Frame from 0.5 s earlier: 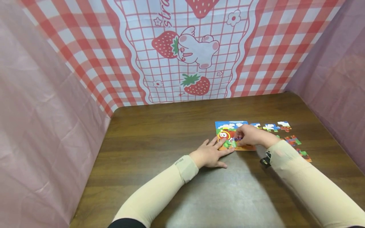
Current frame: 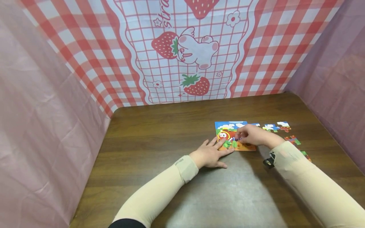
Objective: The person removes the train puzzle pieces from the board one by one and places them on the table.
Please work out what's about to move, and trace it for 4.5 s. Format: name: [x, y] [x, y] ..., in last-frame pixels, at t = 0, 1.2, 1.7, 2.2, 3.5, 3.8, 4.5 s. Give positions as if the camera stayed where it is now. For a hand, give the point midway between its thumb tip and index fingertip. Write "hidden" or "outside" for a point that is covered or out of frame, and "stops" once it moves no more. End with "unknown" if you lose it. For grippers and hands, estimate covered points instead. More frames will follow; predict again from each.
orange puzzle piece with purple train wheels: [241, 142] [263, 142] [278, 151] hidden [284, 155] stops
right hand: [240, 140] [267, 137] [281, 145] unknown

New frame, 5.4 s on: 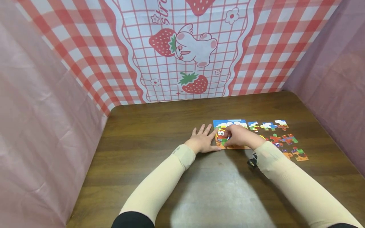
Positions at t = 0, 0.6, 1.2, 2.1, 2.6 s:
corner puzzle piece with green cactus: [224, 142] [225, 142] [234, 139] [265, 152] [268, 155]
right hand: [228, 141] [228, 137] [240, 135] [268, 148] [269, 149]

